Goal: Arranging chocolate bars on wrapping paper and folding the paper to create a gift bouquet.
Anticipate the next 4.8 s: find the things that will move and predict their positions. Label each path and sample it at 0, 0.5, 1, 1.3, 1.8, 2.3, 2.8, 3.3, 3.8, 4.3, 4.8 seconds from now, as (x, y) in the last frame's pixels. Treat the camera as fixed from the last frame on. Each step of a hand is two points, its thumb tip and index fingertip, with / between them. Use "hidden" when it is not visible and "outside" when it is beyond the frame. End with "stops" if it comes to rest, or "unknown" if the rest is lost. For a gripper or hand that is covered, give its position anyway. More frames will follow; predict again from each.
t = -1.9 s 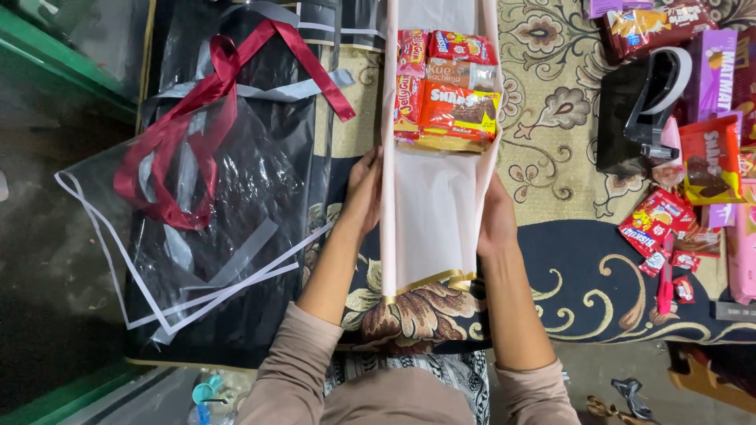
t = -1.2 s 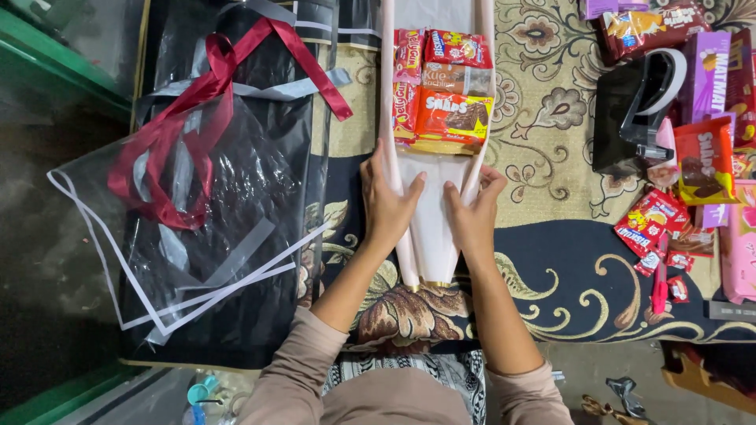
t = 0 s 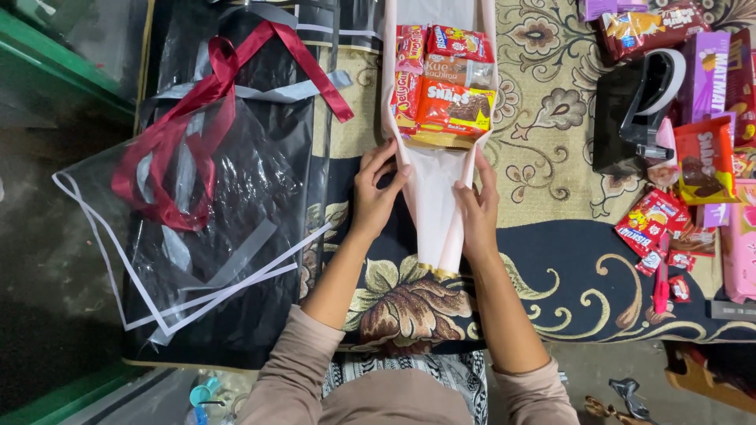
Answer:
pink paper snack bouquet: (442, 103) (440, 104) (441, 103) (439, 100) (439, 100) (446, 104) (435, 115) stops
left hand: (405, 167)/(395, 141) (414, 193)/(391, 151) (421, 191)/(398, 141) (388, 158)/(372, 133) (375, 167)/(363, 151) (415, 164)/(401, 162) (396, 157)/(402, 160) (397, 173)/(394, 180) (411, 174)/(408, 175) (416, 175)/(409, 166) (423, 176)/(425, 168)
right hand: (463, 182)/(474, 147) (463, 179)/(489, 162) (437, 189)/(470, 156) (434, 193)/(473, 155) (465, 174)/(442, 173) (458, 174)/(436, 170) (447, 184)/(432, 177) (455, 193)/(451, 198) (440, 192)/(445, 174) (433, 195)/(434, 176) (442, 189)/(435, 168)

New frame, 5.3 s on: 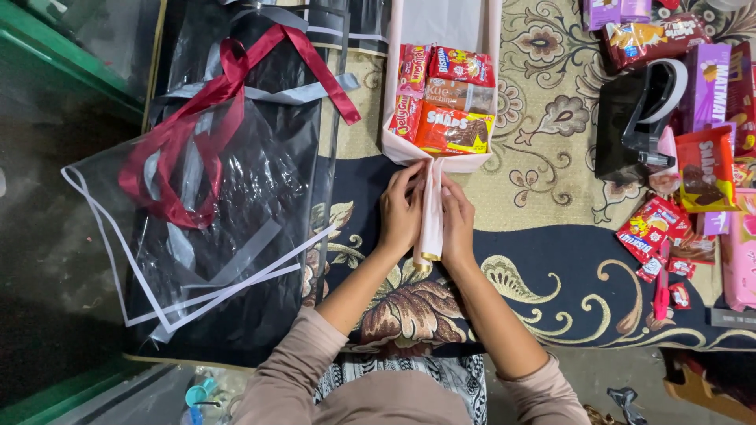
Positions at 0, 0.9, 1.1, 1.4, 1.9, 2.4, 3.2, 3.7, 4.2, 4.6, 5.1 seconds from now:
pink paper snack bouquet: (442, 118) (441, 115) (442, 115) (442, 115) (443, 115) (443, 111) (442, 99) (426, 110) (426, 124) (446, 152) (447, 155)
left hand: (419, 182)/(423, 162) (424, 176)/(430, 158) (413, 177)/(427, 158) (414, 178)/(429, 157) (413, 181)/(434, 157) (442, 153)/(436, 159) (430, 145)/(424, 144) (367, 137)/(371, 134) (356, 130)/(355, 126) (375, 155)/(371, 146) (377, 158)/(375, 148)
right hand: (447, 190)/(436, 173) (445, 190)/(437, 166) (449, 193)/(443, 161) (447, 190)/(441, 160) (446, 182)/(437, 165) (440, 190)/(436, 165) (462, 190)/(449, 170) (462, 154)/(483, 117) (452, 182)/(461, 161) (473, 210)/(481, 187) (471, 215)/(476, 195)

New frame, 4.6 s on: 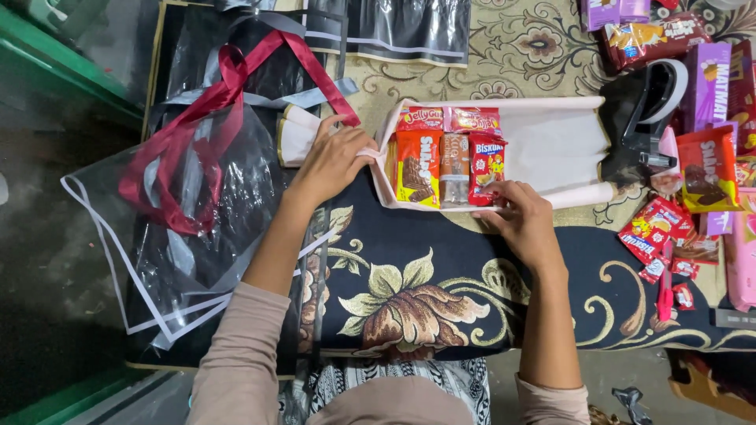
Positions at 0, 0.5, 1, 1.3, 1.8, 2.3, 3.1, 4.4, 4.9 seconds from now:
left hand: (376, 159)/(371, 151) (377, 163)/(375, 152) (377, 156)/(373, 151) (366, 152)/(370, 158) (363, 164)/(363, 153) (378, 165)/(356, 144) (381, 161)/(366, 152) (368, 169)/(371, 131) (375, 157)/(372, 150)
right hand: (474, 214)/(481, 191) (472, 219)/(477, 198) (383, 182)/(390, 137) (380, 158)/(383, 146) (374, 156)/(384, 154) (376, 160)/(379, 152) (384, 162)/(387, 153) (376, 158)/(379, 141) (407, 170)/(402, 123)

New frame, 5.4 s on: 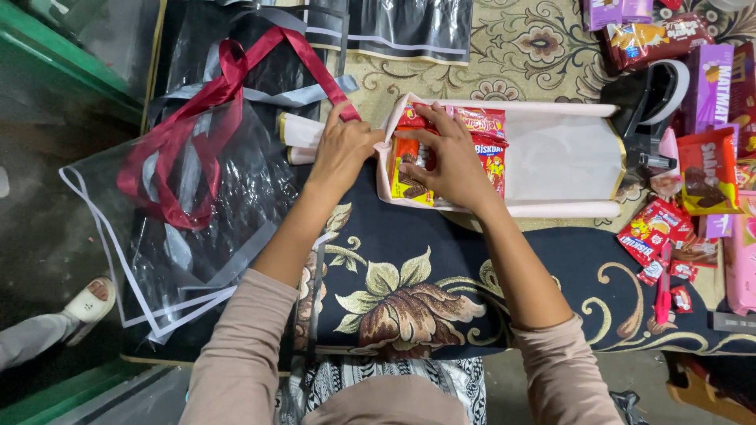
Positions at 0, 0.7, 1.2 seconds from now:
right hand: (399, 170)/(397, 136) (392, 158)/(396, 147) (383, 158)/(379, 151)

